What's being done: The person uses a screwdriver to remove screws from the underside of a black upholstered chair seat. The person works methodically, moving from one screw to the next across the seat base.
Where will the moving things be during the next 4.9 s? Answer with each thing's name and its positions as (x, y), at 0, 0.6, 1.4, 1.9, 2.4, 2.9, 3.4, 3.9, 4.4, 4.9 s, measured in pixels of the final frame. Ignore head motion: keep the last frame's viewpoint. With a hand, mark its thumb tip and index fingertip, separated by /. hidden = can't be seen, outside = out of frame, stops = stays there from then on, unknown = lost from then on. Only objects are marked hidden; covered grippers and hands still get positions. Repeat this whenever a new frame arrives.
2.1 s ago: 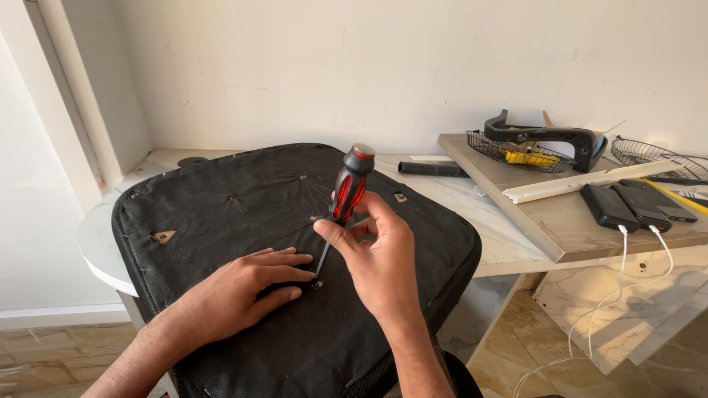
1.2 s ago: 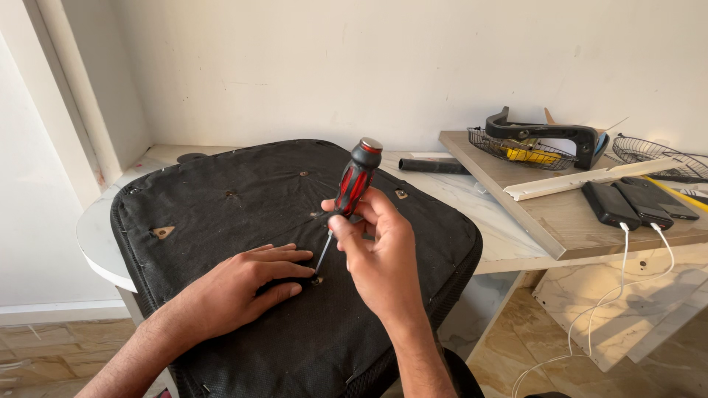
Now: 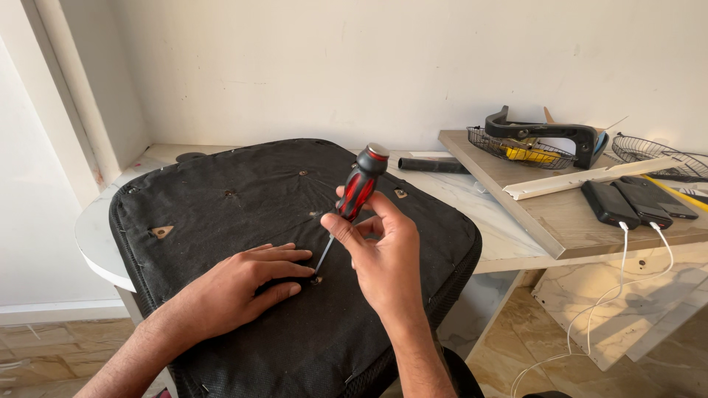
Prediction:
red and black screwdriver: (353, 199) (353, 195) (343, 191) (330, 188) (341, 192) (341, 191) (343, 194) (345, 193) (349, 198) (343, 195)
left hand: (297, 291)/(309, 272) (297, 291)/(309, 271) (317, 263)/(325, 238) (314, 248)/(325, 225) (321, 271)/(319, 260) (318, 283)/(314, 272) (318, 283)/(307, 276) (317, 284)/(310, 272) (306, 290)/(316, 259) (307, 292)/(314, 265)
right hand: (326, 219)/(339, 195) (328, 218)/(340, 198) (322, 214)/(337, 193) (319, 206)/(329, 188) (318, 214)/(330, 192) stops

